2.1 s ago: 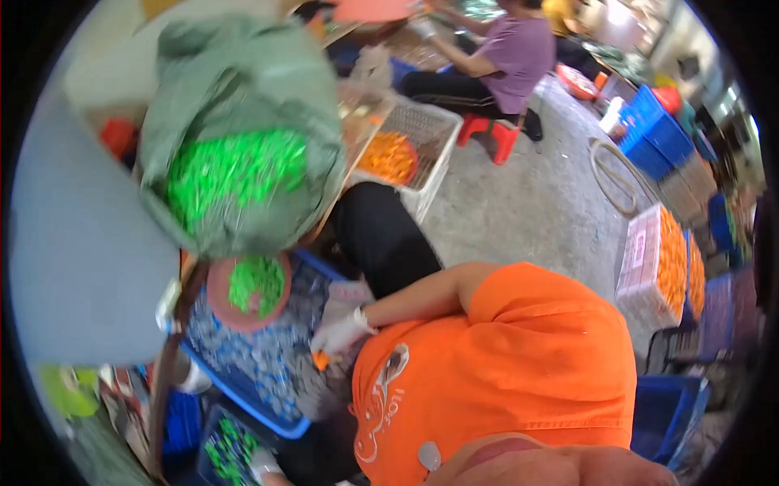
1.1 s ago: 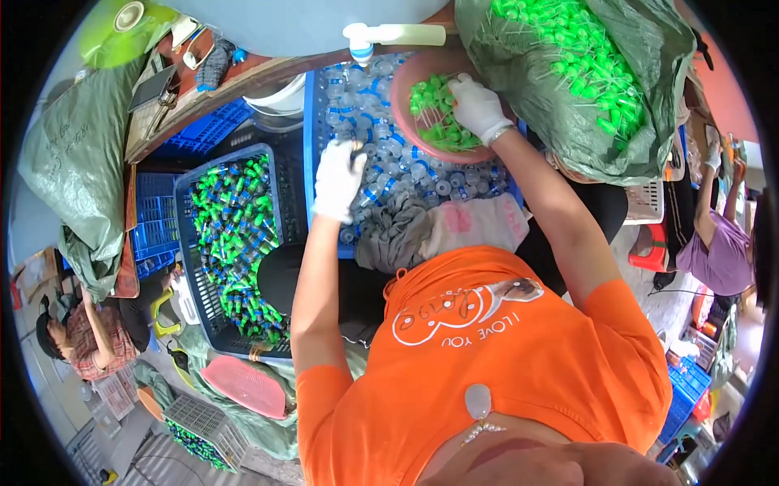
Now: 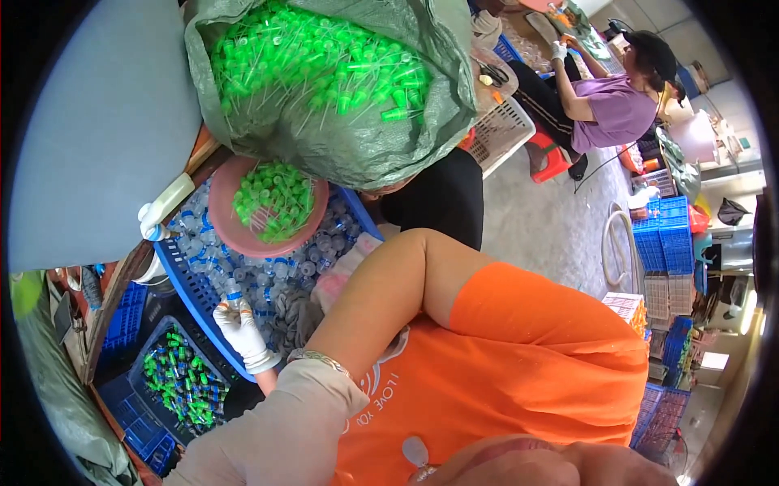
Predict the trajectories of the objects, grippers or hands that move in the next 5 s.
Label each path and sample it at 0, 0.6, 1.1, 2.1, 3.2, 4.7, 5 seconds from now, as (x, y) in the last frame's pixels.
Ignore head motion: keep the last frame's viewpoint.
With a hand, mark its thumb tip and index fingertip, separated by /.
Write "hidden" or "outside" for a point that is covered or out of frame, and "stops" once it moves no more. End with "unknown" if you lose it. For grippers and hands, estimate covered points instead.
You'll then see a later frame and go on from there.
cream tap lever: (172, 198) (172, 198) (172, 198) (180, 202) (184, 183) stops
small clear bottle with blue band: (234, 294) (230, 302) (201, 241) (192, 233) (227, 245) (203, 368) hidden
green cap with wand: hidden hidden (239, 284) (221, 190) (233, 207) (201, 345) hidden
left hand: (244, 303)/(232, 299) (235, 315)/(223, 300) (214, 248)/(191, 232) (201, 234)/(184, 221) (239, 252)/(219, 235) (213, 358)/(196, 357) (230, 296)/(222, 287)

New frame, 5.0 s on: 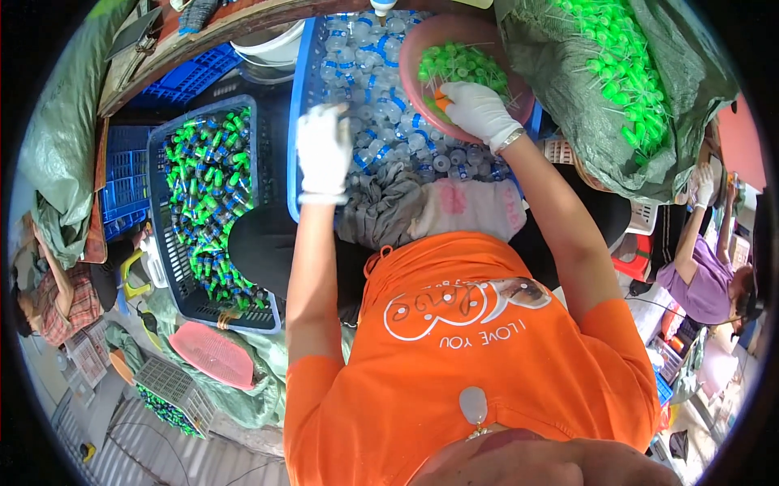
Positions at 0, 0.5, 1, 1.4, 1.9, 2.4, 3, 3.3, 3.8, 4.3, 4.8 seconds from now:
cream tap lever: outside outside outside outside (440, 1) outside outside stops
small clear bottle with blue band: hidden hidden (373, 53) (380, 34) (381, 33) (381, 35) (418, 88) (443, 108) (430, 143) hidden hidden
green cap with wand: hidden hidden (463, 74) (502, 27) (485, 34) (486, 33) (456, 76) (473, 93) (456, 142) hidden hidden
left hand: (341, 123)/(343, 109) (367, 103)/(360, 91) (380, 72)/(364, 42) (390, 47)/(375, 20) (392, 45)/(380, 23) (391, 48)/(378, 25) (424, 103)/(422, 74) (445, 112)/(439, 85) (433, 155)/(432, 129) (294, 136)/(279, 121) (348, 101)/(349, 88)
right hand: (446, 101)/(441, 93) (433, 102)/(432, 92) (462, 83)/(467, 65) (477, 45)/(484, 15) (475, 38)/(472, 5) (473, 39)/(473, 9) (444, 72)/(449, 58) (456, 90)/(456, 86) (458, 145)/(457, 131) (442, 66)/(444, 50) (446, 81)/(447, 64)

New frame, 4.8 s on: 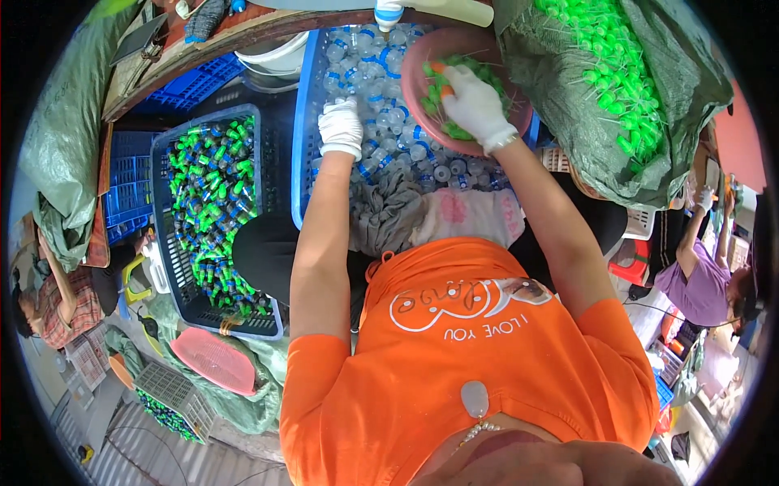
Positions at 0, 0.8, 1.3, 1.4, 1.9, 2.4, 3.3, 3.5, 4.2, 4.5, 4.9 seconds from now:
cream tap lever: (455, 9) (439, 14) (437, 13) (438, 13) (448, 5) (459, 9) (459, 9) (459, 9) (459, 9) (459, 9) (448, 3)
small clear bottle with blue band: hidden (383, 47) (382, 48) (382, 48) (380, 77) (442, 119) (414, 170) (257, 163) hidden hidden hidden
green cap with wand: hidden (487, 50) (486, 48) (486, 48) (489, 57) (468, 105) (431, 163) (269, 144) hidden hidden hidden
small clear bottle with blue band: hidden hidden hidden hidden hidden hidden hidden hidden (345, 128) (367, 81) (381, 48)
green cap with wand: hidden hidden hidden hidden hidden hidden hidden hidden (474, 87) (433, 95) (492, 46)
left hand: (348, 112)/(349, 99) (388, 59)/(376, 36) (392, 62)/(378, 38) (392, 62)/(377, 38) (391, 82)/(377, 57) (450, 131)/(439, 101) (416, 178)/(415, 157) (274, 168)/(256, 153) (351, 134)/(348, 114) (375, 103)/(362, 70) (391, 65)/(374, 32)
right hand: (444, 93)/(445, 75) (471, 47)/(471, 17) (472, 45)/(468, 21) (472, 45)/(468, 20) (468, 62)/(473, 28) (450, 107)/(455, 99) (428, 153)/(428, 162) (442, 99)/(449, 85) (465, 99)/(465, 76) (435, 101)/(430, 83) (474, 56)/(472, 24)

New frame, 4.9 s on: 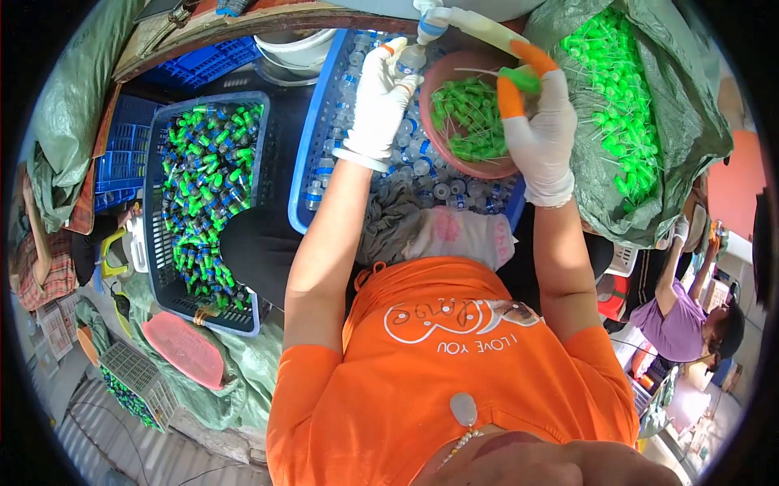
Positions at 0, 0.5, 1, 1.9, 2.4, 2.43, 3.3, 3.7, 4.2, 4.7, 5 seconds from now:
small clear bottle with blue band: (411, 60) (414, 60) (414, 62) (437, 136) (449, 159) (450, 161) hidden hidden hidden hidden hidden
green cap with wand: (521, 79) (513, 78) (517, 78) (466, 132) (468, 156) (468, 157) hidden hidden hidden hidden hidden
green cap with wand: hidden hidden hidden hidden hidden hidden hidden (478, 112) (525, 73) (516, 74) (517, 74)
left hand: (417, 78)/(408, 43) (424, 74)/(416, 49) (421, 75)/(412, 50) (445, 150)/(438, 121) (443, 170)/(445, 146) (443, 173)/(446, 150) (359, 153)/(356, 134) (396, 126)/(402, 109) (421, 72)/(410, 45) stops
right hand: (501, 84)/(507, 55) (506, 82)/(506, 52) (503, 82)/(509, 56) (454, 135)/(457, 125) (464, 157)/(462, 153) (465, 157)/(464, 151) (461, 102)/(462, 87) (476, 117)/(481, 98) (510, 75)/(512, 47) (506, 78)/(504, 49) (504, 77)/(502, 49)

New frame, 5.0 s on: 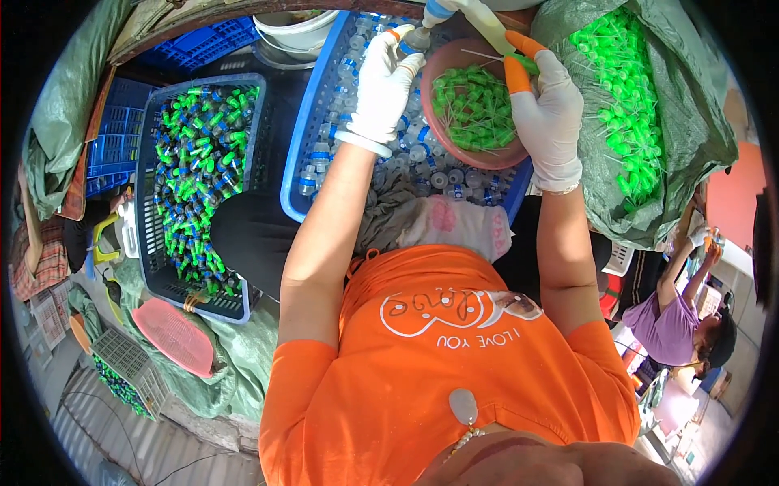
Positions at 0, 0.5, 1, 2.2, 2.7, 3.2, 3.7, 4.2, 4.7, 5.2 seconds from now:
cream tap lever: (489, 26) (509, 24) (509, 24) (509, 24) (509, 24) (509, 24) (501, 18) (485, 25) (485, 24) (499, 20)
small clear bottle with blue band: (414, 43) (416, 70) (461, 126) (255, 146) hidden hidden hidden hidden hidden hidden
green cap with wand: (523, 64) (511, 82) (493, 124) (272, 127) hidden hidden hidden hidden hidden hidden
small clear bottle with blue band: hidden hidden hidden hidden hidden (373, 99) (406, 48) (414, 45) (414, 46) (425, 98)
green cap with wand: hidden hidden hidden hidden hidden hidden (535, 71) (521, 62) (518, 60) (491, 100)
left hand: (420, 59)/(413, 31) (416, 85)/(412, 56) (467, 149)/(465, 120) (272, 149)/(261, 136) (381, 121)/(384, 104) (382, 111)/(378, 90) (414, 65)/(406, 38) (425, 57)/(408, 31) (425, 58)/(410, 31) (430, 111)/(425, 82)
right hand: (510, 66)/(510, 38) (498, 83)/(513, 48) (478, 126)/(481, 114) (475, 109)/(478, 97) (482, 104)/(473, 94) (476, 101)/(476, 90) (516, 67)/(525, 42) (508, 61)/(510, 40) (509, 62)/(509, 39) (483, 100)/(484, 68)

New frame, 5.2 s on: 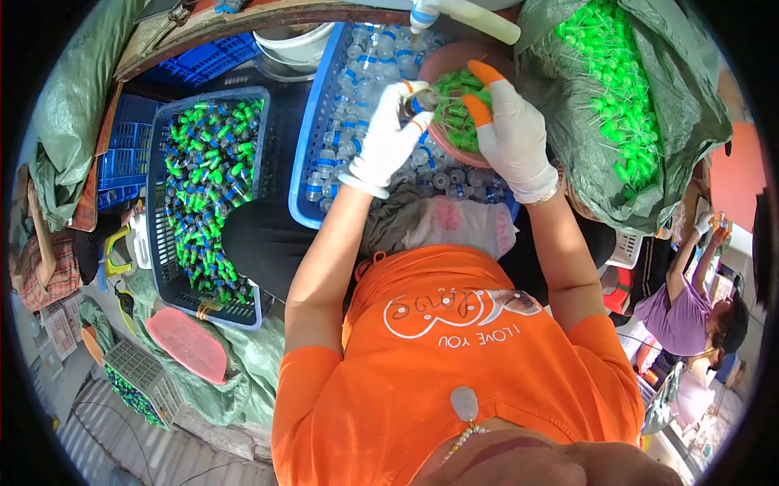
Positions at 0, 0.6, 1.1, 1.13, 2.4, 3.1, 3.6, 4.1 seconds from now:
small clear bottle with blue band: (421, 102) (455, 141) (447, 165) (452, 165) (408, 199) (410, 202) (409, 202) (403, 207)
green cap with wand: (482, 98) (477, 133) hidden hidden hidden hidden hidden hidden
left hand: (427, 114)/(420, 87) (458, 153)/(454, 125) (453, 181)/(450, 154) (454, 183)/(452, 156) (398, 200)/(390, 198) (405, 201)/(394, 199) (404, 200)/(393, 199) (401, 205)/(391, 206)
right hand: (475, 100)/(473, 69) (471, 138)/(461, 125) (464, 164)/(468, 156) (465, 163)/(467, 161) (443, 201)/(434, 201) (440, 203)/(433, 202) unknown

